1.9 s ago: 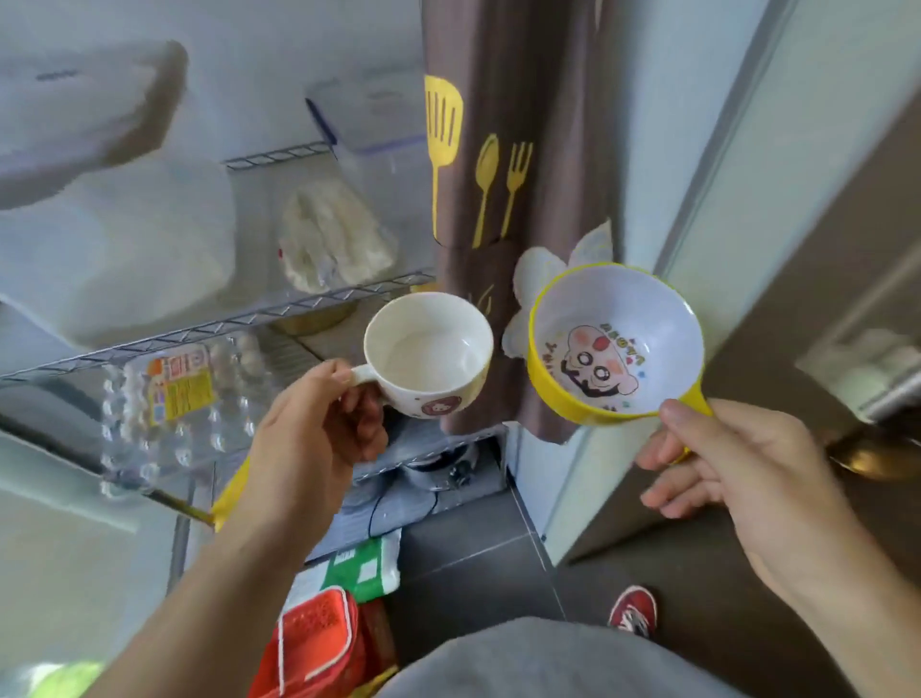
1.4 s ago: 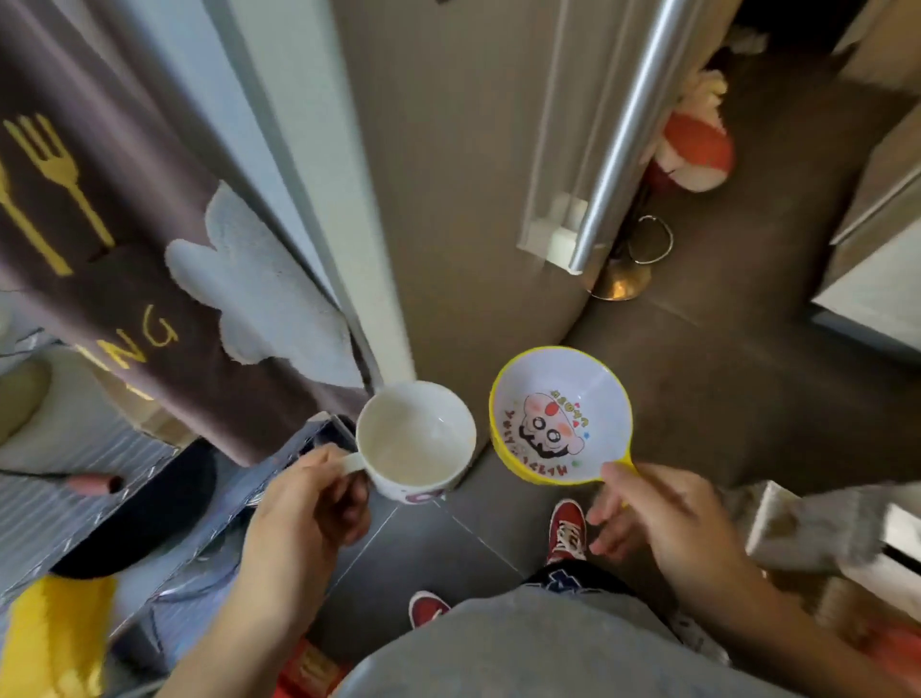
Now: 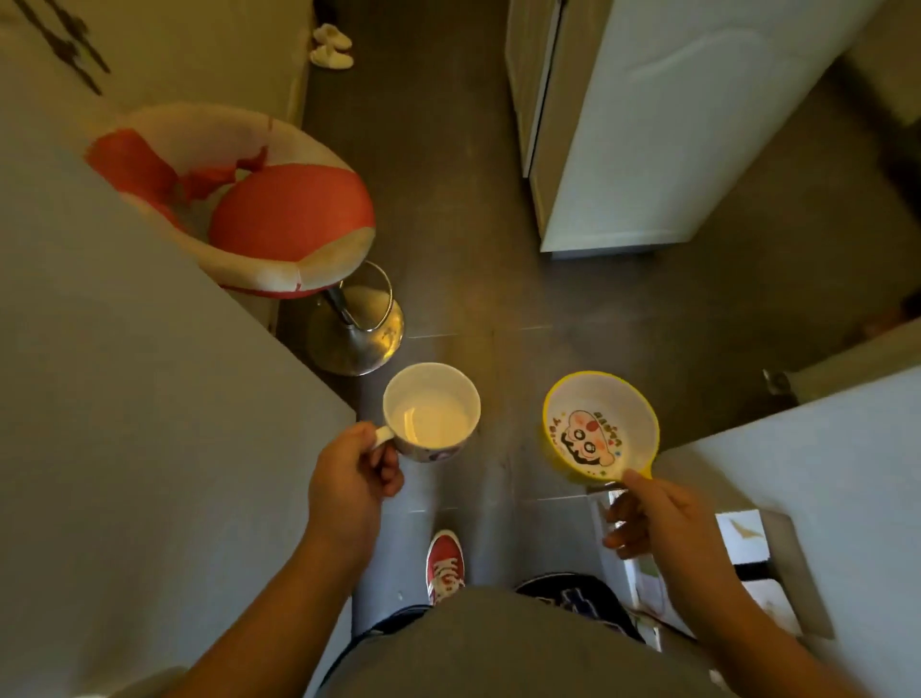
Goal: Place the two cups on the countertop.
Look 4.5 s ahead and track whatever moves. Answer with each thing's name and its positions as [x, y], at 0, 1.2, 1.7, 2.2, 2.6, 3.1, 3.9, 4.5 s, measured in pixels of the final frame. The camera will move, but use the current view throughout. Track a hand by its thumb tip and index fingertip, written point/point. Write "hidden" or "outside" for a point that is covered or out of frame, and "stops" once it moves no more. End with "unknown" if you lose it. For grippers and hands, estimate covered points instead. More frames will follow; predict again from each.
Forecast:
white ceramic mug: [430, 410] [668, 101] [865, 57] outside outside outside outside outside
yellow cartoon cup with handle: [600, 427] [772, 144] [905, 159] outside outside outside outside outside
left hand: [370, 428]/[382, 465] [626, 97]/[637, 99] [819, 49]/[827, 40] outside outside outside outside outside
right hand: [626, 471]/[607, 499] [778, 171]/[768, 175] [900, 175]/[881, 178] outside outside outside outside outside

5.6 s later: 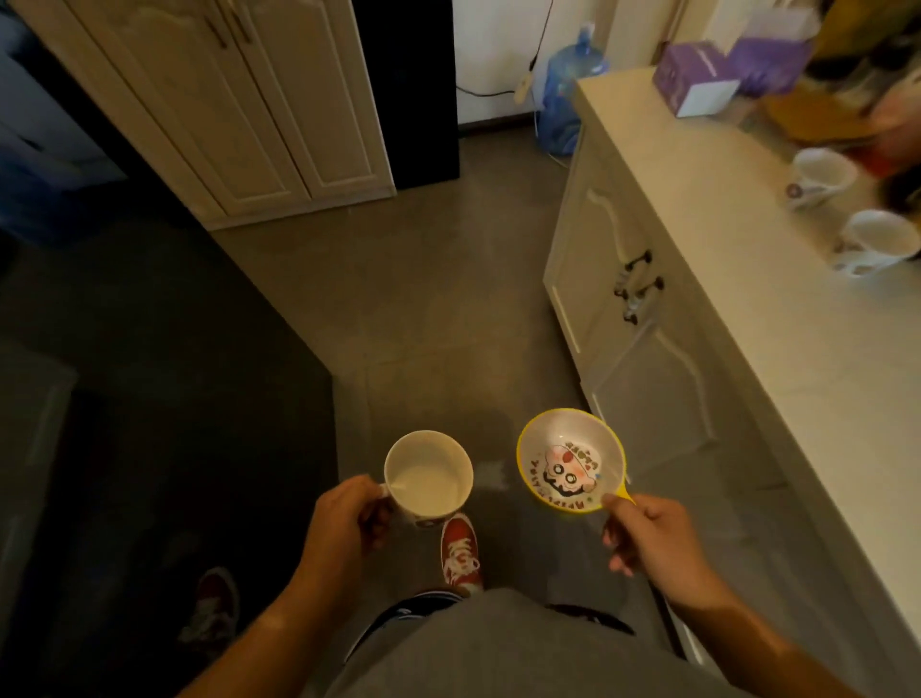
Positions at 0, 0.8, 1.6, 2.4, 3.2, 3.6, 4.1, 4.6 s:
white ceramic mug: [427, 475] [642, 217] [713, 148] [745, 189] [738, 198] stops
yellow cartoon cup with handle: [571, 461] [727, 290] [776, 221] [799, 238] [797, 248] [796, 251] [798, 255] [794, 258]
left hand: [381, 487]/[386, 516] [603, 211]/[596, 212] [690, 129]/[680, 123] [725, 166]/[712, 165] [717, 176]/[713, 179] [713, 174]/[713, 170] [683, 194]/[709, 170] [682, 195]/[708, 171]
right hand: [606, 496]/[605, 538] [745, 320]/[736, 338] [773, 243]/[745, 245] [790, 257]/[759, 256] [792, 269]/[763, 267] [787, 271]/[759, 271] [785, 277]/[758, 279] [778, 279]/[751, 281]

